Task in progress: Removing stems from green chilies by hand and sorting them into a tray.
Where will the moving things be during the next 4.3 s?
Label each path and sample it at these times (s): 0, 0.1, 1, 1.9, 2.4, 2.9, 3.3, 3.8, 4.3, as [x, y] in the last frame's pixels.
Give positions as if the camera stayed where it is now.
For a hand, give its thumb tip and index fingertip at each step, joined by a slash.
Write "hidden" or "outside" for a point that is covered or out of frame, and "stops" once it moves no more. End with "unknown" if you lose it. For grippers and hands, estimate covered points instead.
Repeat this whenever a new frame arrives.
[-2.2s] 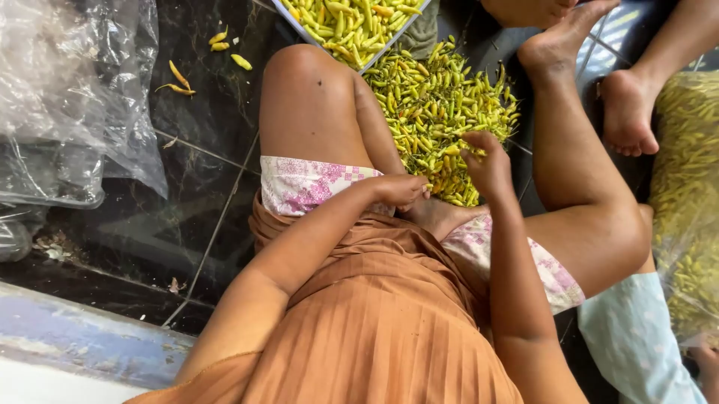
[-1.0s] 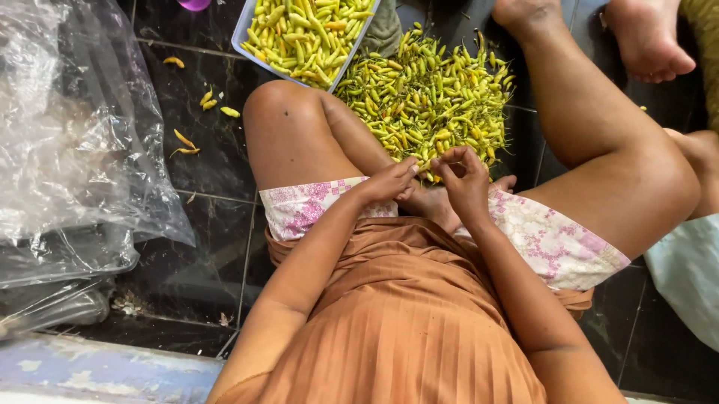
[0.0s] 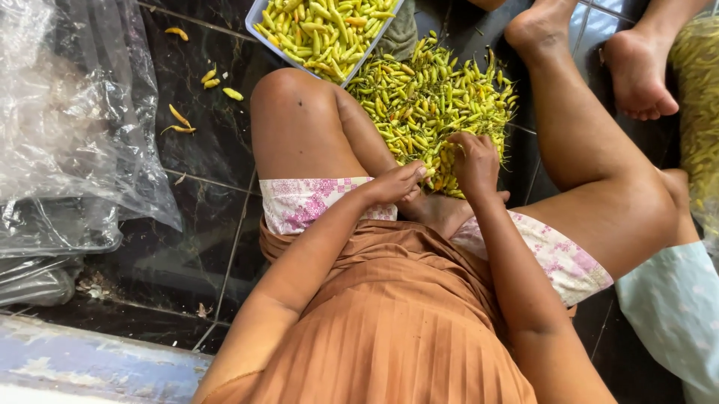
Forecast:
small green chili: [455, 146] [457, 148] [425, 193] [420, 203] hidden hidden hidden hidden hidden
left hand: [426, 168]/[423, 181] [424, 170]/[421, 181] [421, 200]/[409, 211] [416, 214]/[407, 227] [414, 205]/[411, 218] [422, 192]/[419, 199] [429, 195]/[417, 190] [422, 194]/[418, 197] [409, 196]/[405, 206]
right hand: [456, 149]/[450, 140] [452, 150]/[450, 142] [428, 191]/[425, 188] [428, 198]/[447, 192] [416, 195]/[417, 182] [418, 179]/[418, 173] [427, 170]/[428, 164] [373, 34]/[370, 15] [321, 50]/[287, 16]

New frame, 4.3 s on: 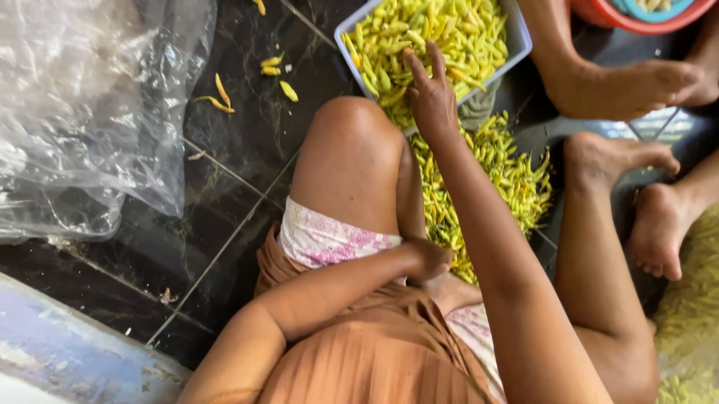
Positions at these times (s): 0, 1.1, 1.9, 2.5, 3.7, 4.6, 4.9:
small green chili: hidden hidden hidden hidden [492, 244] [468, 265] [462, 262]
left hand: [439, 266]/[430, 272] [456, 263]/[452, 260] [456, 263]/[452, 260] [453, 266]/[452, 258] [448, 269]/[440, 271] [457, 262]/[445, 267] [455, 264]/[444, 271]
right hand: [418, 95]/[407, 53] [516, 225]/[518, 209] [494, 247]/[499, 228] [470, 276]/[472, 265] [476, 228]/[485, 227] [480, 270]/[481, 268] [472, 267]/[473, 267]

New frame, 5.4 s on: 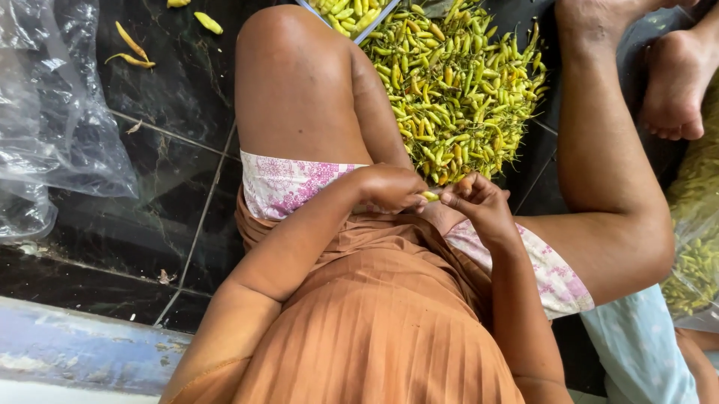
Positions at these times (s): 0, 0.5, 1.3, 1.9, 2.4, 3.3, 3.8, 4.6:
small green chili: hidden [449, 174] [428, 173] [427, 173] [423, 176] [427, 184] hidden hidden
left hand: [421, 199]/[412, 212] [417, 192]/[404, 204] [422, 181]/[405, 191] [420, 186]/[412, 180] [414, 192]/[410, 187] [417, 192]/[403, 200] [415, 198]/[398, 203] [423, 191]/[408, 193]
right hand: [438, 197]/[463, 194] [433, 170]/[443, 162] [439, 178]/[445, 168] [436, 175]/[440, 160] [426, 181]/[429, 175] [446, 144]/[453, 131] [439, 183]/[437, 171] [424, 119]/[427, 104]

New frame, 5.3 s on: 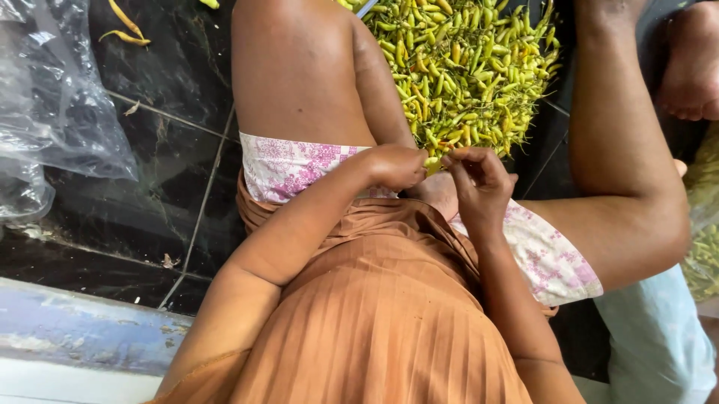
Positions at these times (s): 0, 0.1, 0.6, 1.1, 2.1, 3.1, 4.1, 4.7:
handful of green chilies: hidden hidden hidden hidden [446, 156] outside hidden hidden
left hand: [423, 174]/[410, 179] [424, 174]/[410, 183] [418, 177]/[411, 179] [424, 181]/[416, 180] [423, 175]/[420, 171] [422, 156]/[440, 131] [427, 166]/[438, 151] [421, 164]/[428, 161]
right hand: [443, 161]/[455, 156] [448, 157]/[457, 154] [432, 163]/[444, 163] [464, 144]/[481, 140] [461, 148]/[452, 135] [436, 25]/outside [456, 152]/[470, 143] [458, 100]/[469, 87]

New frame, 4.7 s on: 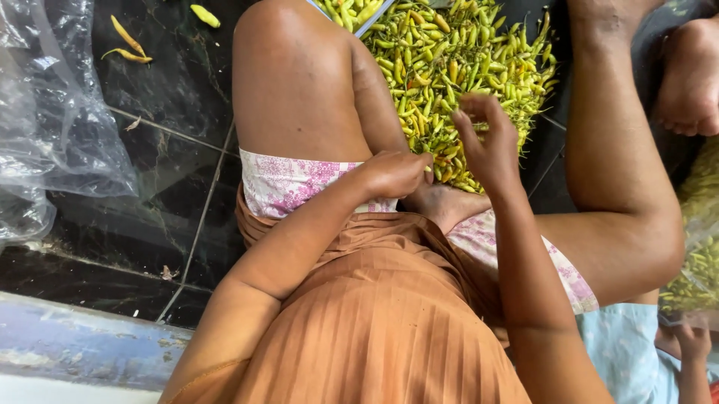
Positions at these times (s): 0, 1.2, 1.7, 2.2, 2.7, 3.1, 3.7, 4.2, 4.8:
left hand: [417, 174]/[424, 171] [423, 178]/[418, 184] [424, 186]/[415, 194] [426, 190]/[422, 199] [428, 182]/[428, 191] [416, 188]/[415, 200] [390, 196]/[410, 196] [416, 191]/[413, 194] [420, 182]/[418, 193]
right hand: [453, 112]/[463, 99] [442, 174]/[440, 166] [445, 179]/[460, 172] [453, 179]/[462, 167] [456, 166]/[474, 167] [459, 164]/[462, 150] [456, 86]/[457, 76] [481, 113]/[487, 93] [486, 144]/[490, 134]

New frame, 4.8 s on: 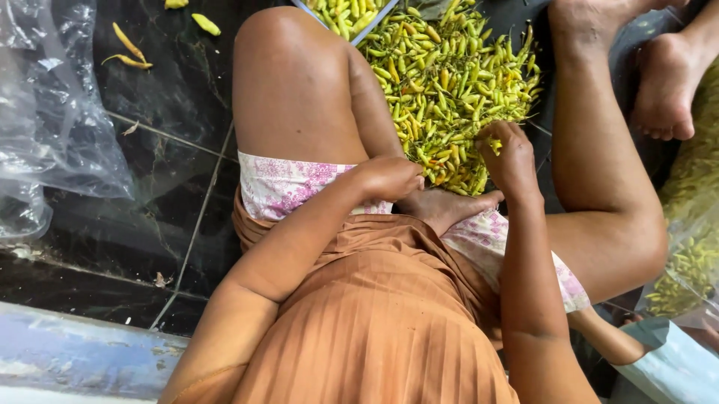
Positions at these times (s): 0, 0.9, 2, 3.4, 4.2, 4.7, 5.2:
curved green chili: [494, 146] [428, 175] outside stops
small green chili: hidden hidden hidden [489, 173] [453, 171] [436, 150] hidden
left hand: [416, 182]/[414, 193] [426, 176]/[426, 175] [148, 21]/outside [431, 143]/[457, 103] [445, 170]/[441, 163] [439, 160]/[446, 152] [417, 22]/outside
right hand: [480, 144]/[483, 135] [484, 129]/[482, 114] [476, 136]/[482, 125] [486, 177]/[498, 161] [459, 175]/[476, 179] [505, 92]/[512, 69] [530, 127]/[536, 112]

